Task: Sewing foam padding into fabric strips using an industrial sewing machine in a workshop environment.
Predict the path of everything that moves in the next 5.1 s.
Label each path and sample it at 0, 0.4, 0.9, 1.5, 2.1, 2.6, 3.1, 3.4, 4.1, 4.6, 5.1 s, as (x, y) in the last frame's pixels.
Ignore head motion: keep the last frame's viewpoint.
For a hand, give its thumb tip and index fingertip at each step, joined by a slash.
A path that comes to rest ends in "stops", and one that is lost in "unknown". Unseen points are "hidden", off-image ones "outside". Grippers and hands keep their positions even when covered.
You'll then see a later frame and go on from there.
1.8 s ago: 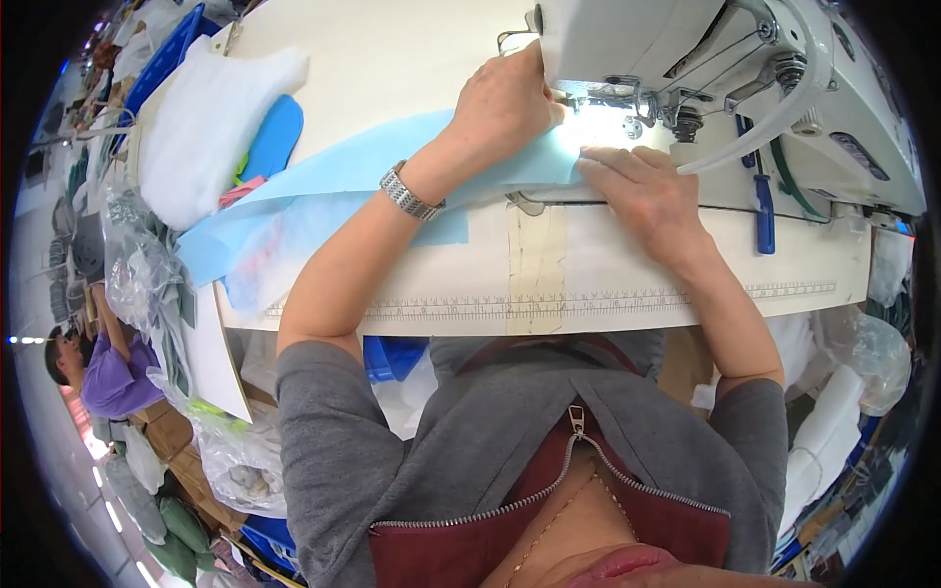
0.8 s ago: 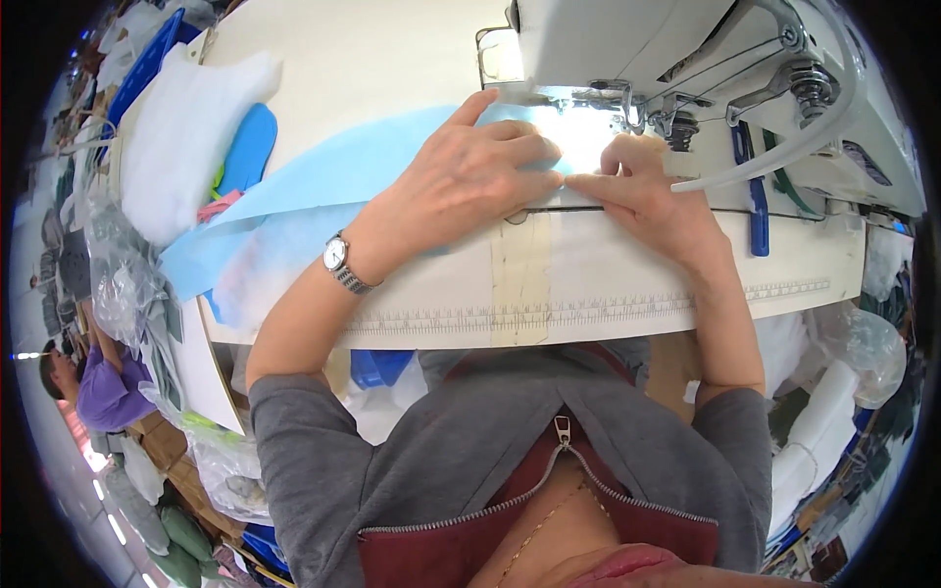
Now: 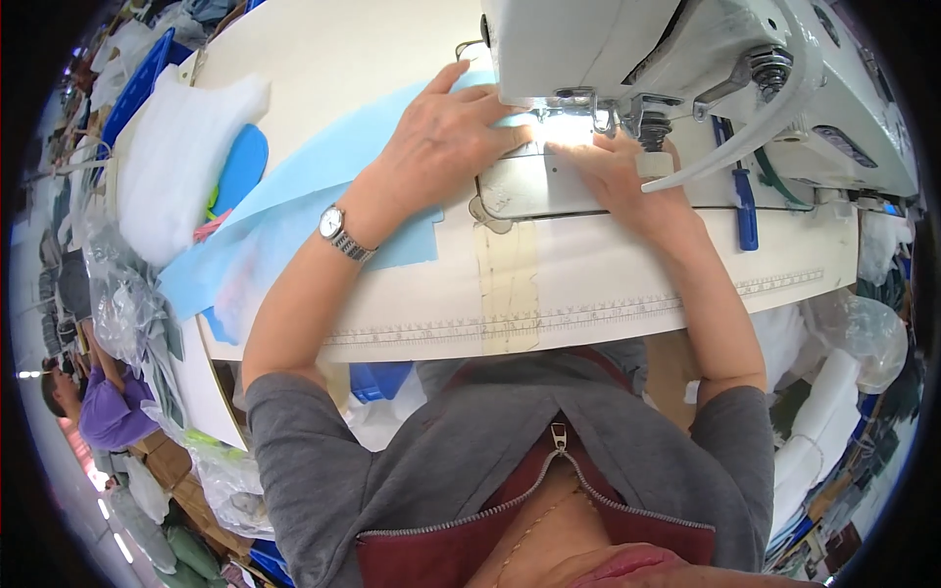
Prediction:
light blue fabric strip with foam backing: (346, 159) (317, 165) (330, 197) (327, 189) (248, 221) (296, 236) (377, 231) (387, 233) (376, 248) (362, 245) (335, 254)
left hand: (500, 142)/(519, 139) (485, 87)/(483, 64) (406, 97)/(394, 62) (319, 12)/(314, 1) unknown
right hand: (590, 160)/(561, 142) (587, 157)/(571, 139) (560, 185)/(548, 175) (540, 242)/(524, 212) (286, 343)/(281, 270) (479, 285)/(457, 234) (599, 189)/(588, 155) (593, 223)/(599, 205) (579, 263)/(562, 210) (584, 252)/(568, 182) (558, 296)/(541, 256)

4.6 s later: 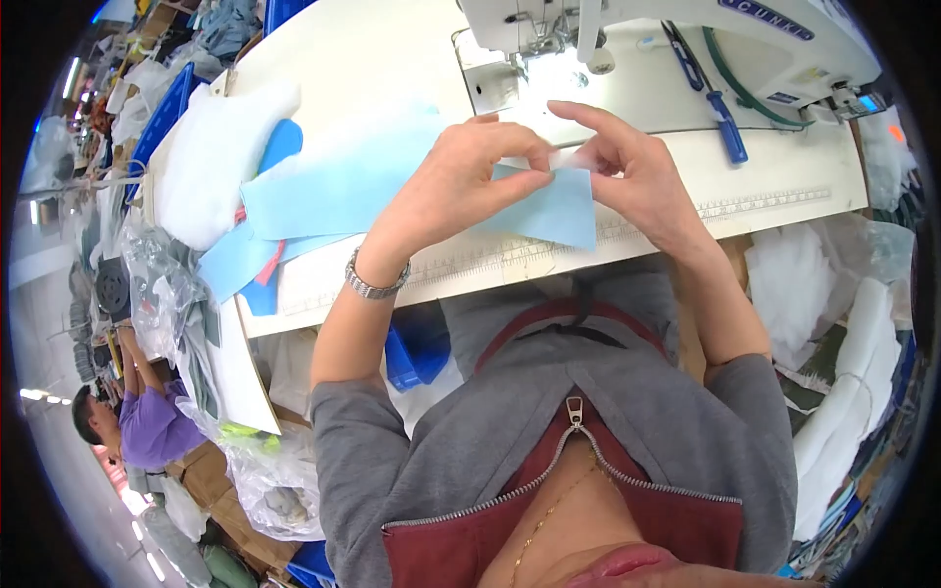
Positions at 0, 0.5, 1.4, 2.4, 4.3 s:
light blue fabric strip with foam backing: (390, 184) (366, 187) (361, 201) (356, 200) (436, 172)
left hand: (537, 180)/(532, 173) (519, 172)/(510, 162) (520, 198)/(516, 173) (512, 154)/(518, 143) (524, 87)/(510, 76)
right hand: (582, 174)/(555, 114) (562, 204)/(546, 183) (550, 220)/(560, 218) (575, 227)/(569, 212) (574, 135)/(560, 125)

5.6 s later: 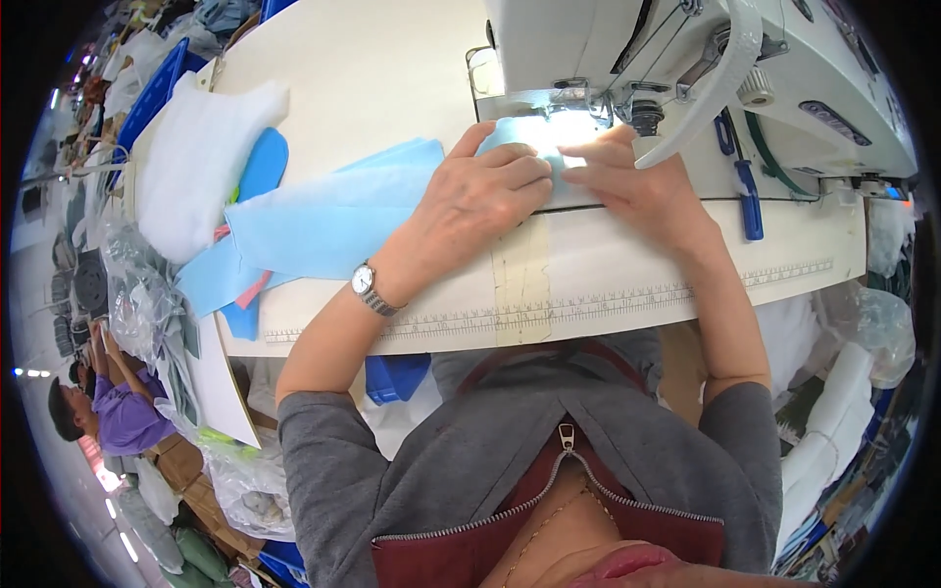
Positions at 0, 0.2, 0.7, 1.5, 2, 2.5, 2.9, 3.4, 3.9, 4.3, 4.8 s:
light blue fabric strip with foam backing: (379, 213) (378, 213) (380, 206) (372, 177) (433, 167) (553, 202) (526, 277) (478, 331) (503, 313) (498, 307) (485, 300)
left hand: (527, 198)/(539, 186) (526, 198)/(539, 187) (521, 192)/(539, 181) (494, 119)/(506, 103) (516, 256)/(525, 229) (419, 252)/(440, 231) (324, 367)/(322, 361) (370, 402)/(375, 386) (441, 395)/(427, 365) (437, 381)/(428, 337) (426, 378)/(423, 341)
right hand: (592, 186)/(578, 171) (589, 194)/(571, 184) (591, 186)/(568, 174) (597, 162)/(582, 150) (604, 215)/(565, 178) (769, 364)/(783, 315) (672, 375)/(676, 342) (553, 355)/(528, 362) (572, 291)/(553, 287) (545, 262)/(546, 253) (535, 261)/(533, 234)

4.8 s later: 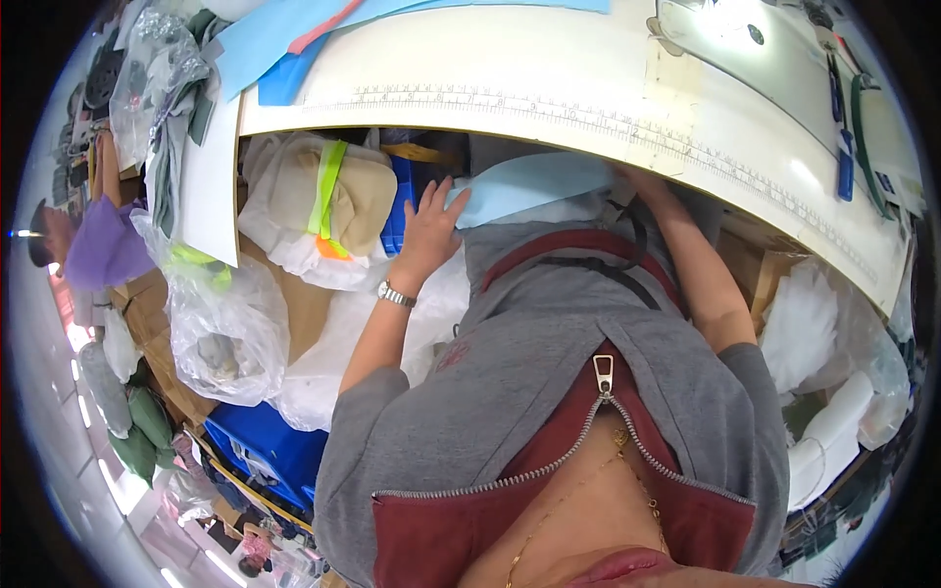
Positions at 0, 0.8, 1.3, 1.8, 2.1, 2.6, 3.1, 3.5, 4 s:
light blue fabric strip with foam backing: (532, 185) (545, 181) (533, 181) (541, 162) (568, 167) (527, 179) stops
light blue fabric strip: (279, 37) (279, 37) (279, 37) (279, 37) (279, 37) (279, 37) (279, 37) (279, 37) outside
white foam padding strip: hidden hidden hidden (814, 345) (809, 339) (873, 384) (867, 277) (789, 164) (734, 102)
left hand: (460, 233)/(472, 188) (503, 222)/(504, 171) (503, 217)/(496, 163) (501, 176)/(505, 147) (538, 184)/(548, 161) (618, 230)/(636, 212) (770, 254)/(793, 199) (706, 185)/(712, 161) outside
right hand: (608, 155)/(614, 130) (624, 146)/(617, 124) (611, 169)/(616, 142) (728, 238)/(728, 233) (796, 332)/(803, 334) (879, 405)/(880, 403) (801, 256)/(807, 231) (757, 141)/(745, 119) (722, 99)/(710, 81)

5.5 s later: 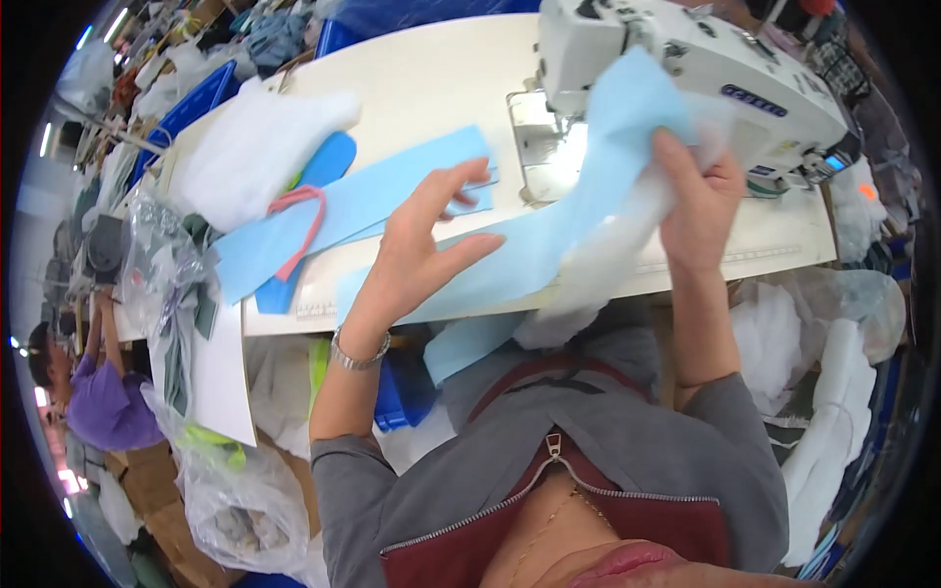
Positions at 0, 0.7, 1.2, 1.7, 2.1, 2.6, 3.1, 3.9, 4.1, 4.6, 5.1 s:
light blue fabric strip: (551, 243) (619, 197) (702, 315) (679, 328) (667, 310) (577, 310) (287, 179) (433, 185) (433, 181) (441, 176) (428, 175)
white foam padding strip: (617, 250) (760, 255) (823, 186) (766, 196) (721, 196) (640, 338) (528, 199) (448, 120) (447, 119) (453, 105) (457, 108)
left hand: (495, 233)/(486, 182) (627, 121)/(625, 110) (712, 189)/(723, 171) (685, 231)/(674, 152) (647, 209)/(644, 180) (494, 143)/(492, 140) (377, 19)/(383, 7) (551, 169)/(548, 168) (551, 163)/(547, 155) (550, 158)/(549, 150) (543, 149)/(531, 149)
right hand: (667, 138)/(667, 117) (749, 144)/(721, 129) (756, 177)/(731, 135) (721, 221)/(736, 149) (699, 222)/(716, 163) (581, 173)/(569, 159) (415, 86)/(411, 67) (589, 210)/(580, 195) (590, 209)/(580, 194) (591, 208)/(580, 195) (593, 201)/(582, 187)

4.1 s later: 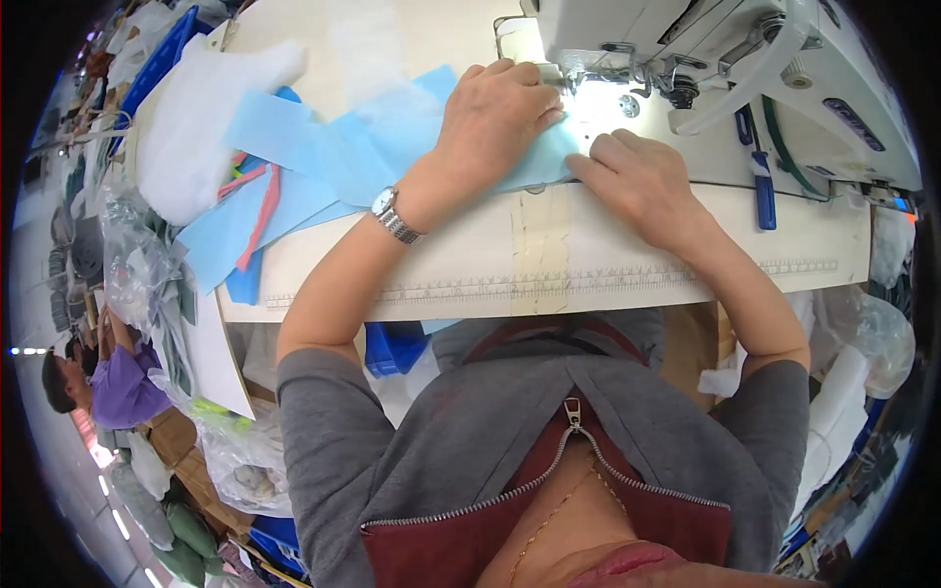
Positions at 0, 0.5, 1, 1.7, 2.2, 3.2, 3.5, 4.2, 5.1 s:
light blue fabric strip: (390, 150) (399, 143) (383, 142) (388, 142) (399, 137) (392, 116) (375, 107) (355, 142) (140, 166)
white foam padding strip: (379, 88) (377, 70) (384, 70) (376, 73) (374, 56) (378, 38) hidden hidden hidden
left hand: (554, 114)/(549, 102) (553, 107)/(552, 96) (545, 92)/(528, 92) (551, 129)/(545, 102) (542, 166)/(564, 152) (540, 122)/(558, 117) (533, 90)/(540, 69) (502, 105)/(476, 63) unknown
right hand: (600, 183)/(589, 163) (602, 181)/(589, 163) (606, 171)/(594, 152) (597, 151)/(591, 139) (627, 161)/(609, 149) (610, 137)/(594, 120) (617, 133)/(609, 116) (581, 167)/(573, 153) (444, 166)/(464, 27)

